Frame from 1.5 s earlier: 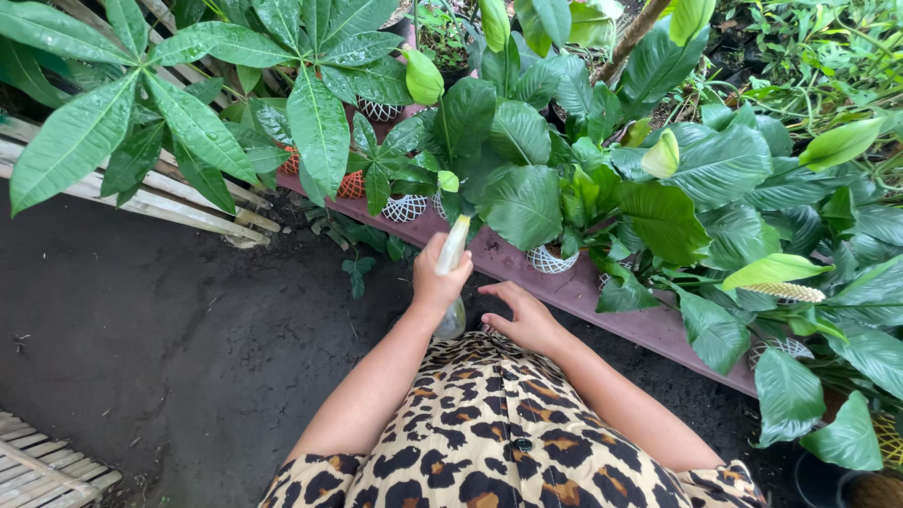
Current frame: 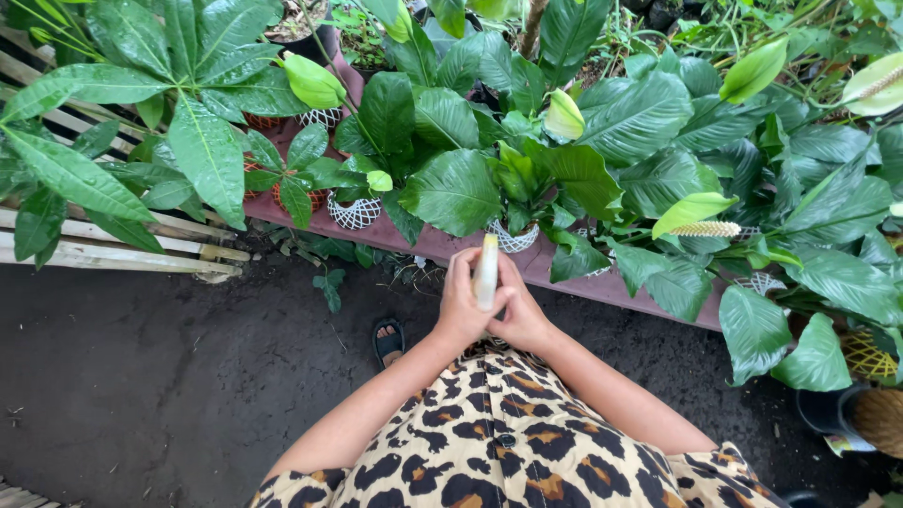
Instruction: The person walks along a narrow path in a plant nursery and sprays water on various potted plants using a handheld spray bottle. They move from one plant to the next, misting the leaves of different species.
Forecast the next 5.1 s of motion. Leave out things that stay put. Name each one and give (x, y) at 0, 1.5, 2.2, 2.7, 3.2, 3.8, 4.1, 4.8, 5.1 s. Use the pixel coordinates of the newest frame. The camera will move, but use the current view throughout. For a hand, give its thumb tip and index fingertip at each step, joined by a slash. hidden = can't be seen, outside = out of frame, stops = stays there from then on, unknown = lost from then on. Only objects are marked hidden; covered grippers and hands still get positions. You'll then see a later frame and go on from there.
translucent spray bottle with yellow nozzle: (485, 282) (623, 324) (626, 324) (620, 333) (547, 352) (575, 387) (559, 399) (655, 399) (681, 406)
left hand: (510, 289)/(481, 254) (537, 255)/(532, 256) (546, 256)/(542, 257) (578, 250)/(586, 231) (463, 333)/(470, 321) (451, 420)/(460, 408) (460, 427)/(470, 415) (570, 395)/(577, 386) (611, 386)/(615, 375)
right hand: (479, 314)/(489, 252) (605, 312)/(613, 300) (611, 313)/(616, 302) (604, 316)/(611, 309) (531, 338)/(538, 325) (565, 352)/(577, 347) (543, 377)/(553, 360) (638, 385)/(650, 370) (664, 387)/(674, 382)

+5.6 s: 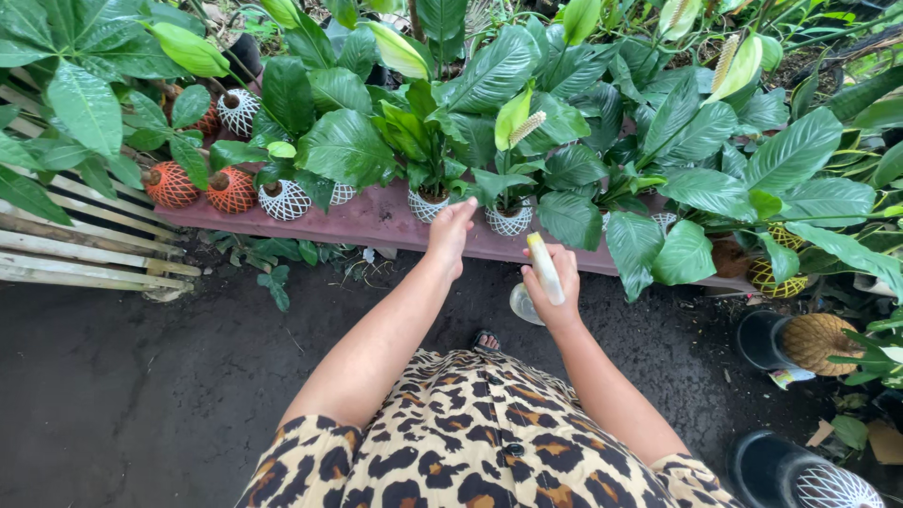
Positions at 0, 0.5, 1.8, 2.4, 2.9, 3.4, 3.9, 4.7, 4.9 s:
translucent spray bottle with yellow nozzle: (542, 278) (583, 286) (596, 288) (585, 288) (619, 248) (619, 273) (638, 275) (689, 304) (692, 302)
left hand: (479, 193)/(479, 199) (499, 200)/(502, 207) (525, 258)/(512, 260) (527, 266)/(515, 272) (527, 265)/(520, 269) (530, 262)/(526, 266) (545, 251)/(542, 254) (571, 219)/(572, 218) (575, 222)/(575, 220)
right hand: (525, 270)/(530, 252) (566, 278)/(572, 263) (572, 277)/(577, 263) (563, 283)/(565, 271) (600, 241)/(609, 223) (598, 255)/(604, 242) (617, 259)/(623, 245) (675, 276)/(685, 271) (675, 280)/(683, 269)

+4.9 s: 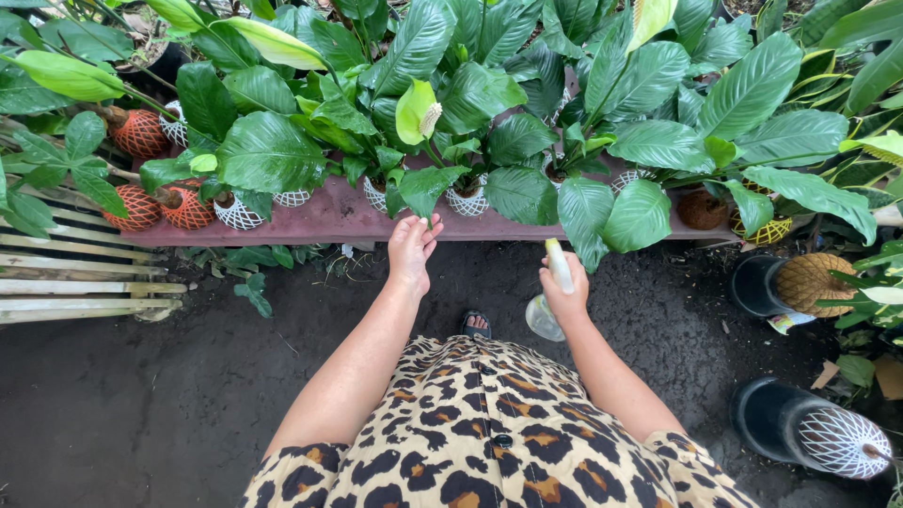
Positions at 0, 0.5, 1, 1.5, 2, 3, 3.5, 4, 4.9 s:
translucent spray bottle with yellow nozzle: (556, 279) (535, 241) (521, 240) (545, 264) (571, 279) (490, 258) (499, 279) (551, 255) (612, 147)
left hand: (425, 209)/(428, 207) (419, 228)/(422, 218) (424, 255)/(430, 244) (455, 254)/(460, 248) (488, 274)/(492, 271) (467, 280)/(467, 264) (493, 319)/(490, 254) (571, 253)/(566, 222) (638, 137)/(631, 120)
right hand: (537, 258)/(545, 245) (516, 225)/(521, 210) (500, 222)/(506, 213) (526, 244)/(533, 235) (553, 255)/(563, 243) (477, 252)/(478, 239) (485, 270)/(489, 257) (530, 264)/(571, 216) (627, 255)/(641, 212)

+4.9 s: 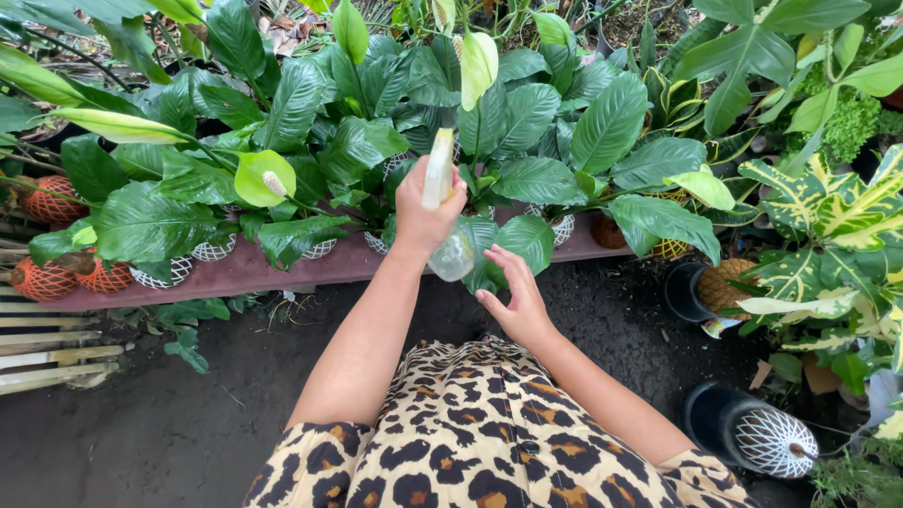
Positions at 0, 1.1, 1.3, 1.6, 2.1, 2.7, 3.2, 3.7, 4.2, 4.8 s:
translucent spray bottle with yellow nozzle: (442, 198) (435, 249) (444, 260) (433, 285) (369, 272) (362, 268) (383, 274) (396, 296) (392, 315) (381, 276)
left hand: (463, 186)/(454, 172) (452, 250)/(443, 223) (463, 263)/(460, 236) (450, 294)/(452, 264) (388, 263)/(377, 251) (381, 257)/(367, 243) (404, 270)/(395, 254) (412, 304)/(406, 280) (400, 326)/(401, 301) (403, 274)/(390, 255)
right hand: (478, 295)/(486, 253) (447, 308)/(456, 276) (443, 310)/(457, 280) (436, 320)/(445, 292) (410, 331)/(412, 306) (405, 336)/(408, 313) (411, 336)/(414, 313) (408, 341)/(416, 318) (399, 354)/(407, 330) (394, 335)/(406, 306)

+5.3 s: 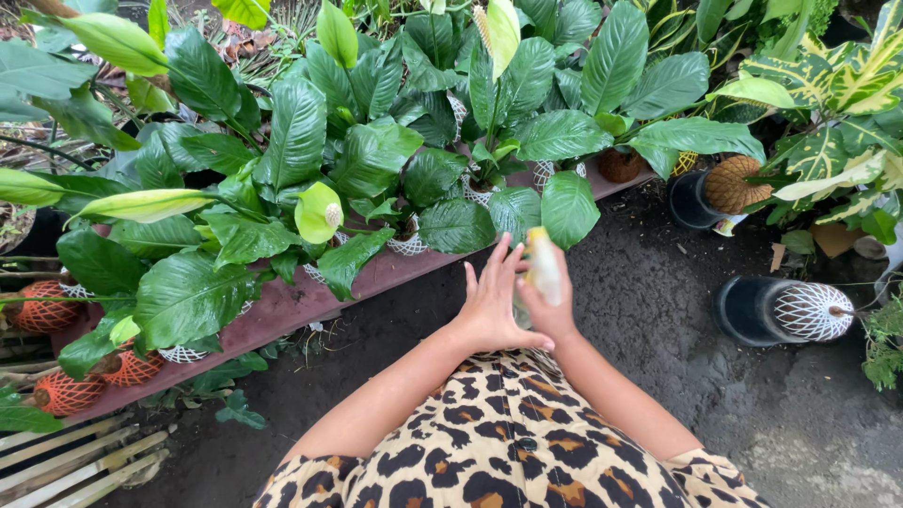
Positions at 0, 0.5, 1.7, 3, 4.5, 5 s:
translucent spray bottle with yellow nozzle: (540, 275) (546, 263) (655, 240) (815, 195) (795, 210) (799, 226)
left hand: (547, 348)/(510, 248) (539, 321)/(523, 264) (611, 297)/(598, 263) (703, 226)/(698, 193) (791, 101)/(799, 68) (787, 128)/(797, 55)
right hand: (517, 279)/(537, 238) (531, 258)/(539, 230) (640, 227)/(648, 211) (794, 186)/(812, 168) (777, 202)/(787, 188) (782, 222)/(788, 207)

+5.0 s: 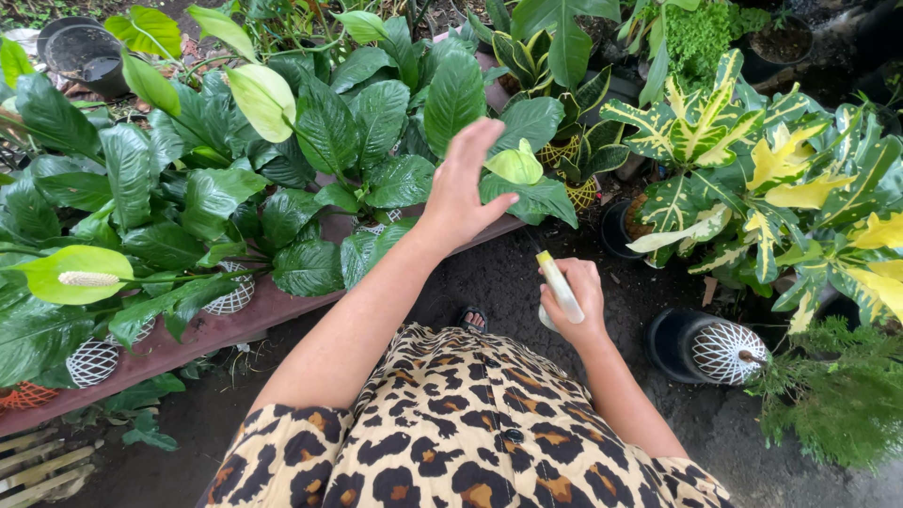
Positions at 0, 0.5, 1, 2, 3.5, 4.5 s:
translucent spray bottle with yellow nozzle: (559, 294) (580, 273) (522, 260) (475, 215) (534, 270) (465, 262)
left hand: (512, 198)/(493, 128) (465, 258)/(454, 225) (443, 287)/(437, 259) (442, 296)/(436, 269) (464, 296)/(460, 271) (443, 303)/(438, 278)
right hand: (546, 288)/(548, 273) (565, 264)/(571, 248) (509, 255)/(510, 240) (460, 208)/(467, 189) (522, 263)/(526, 253) (453, 260)/(448, 244)

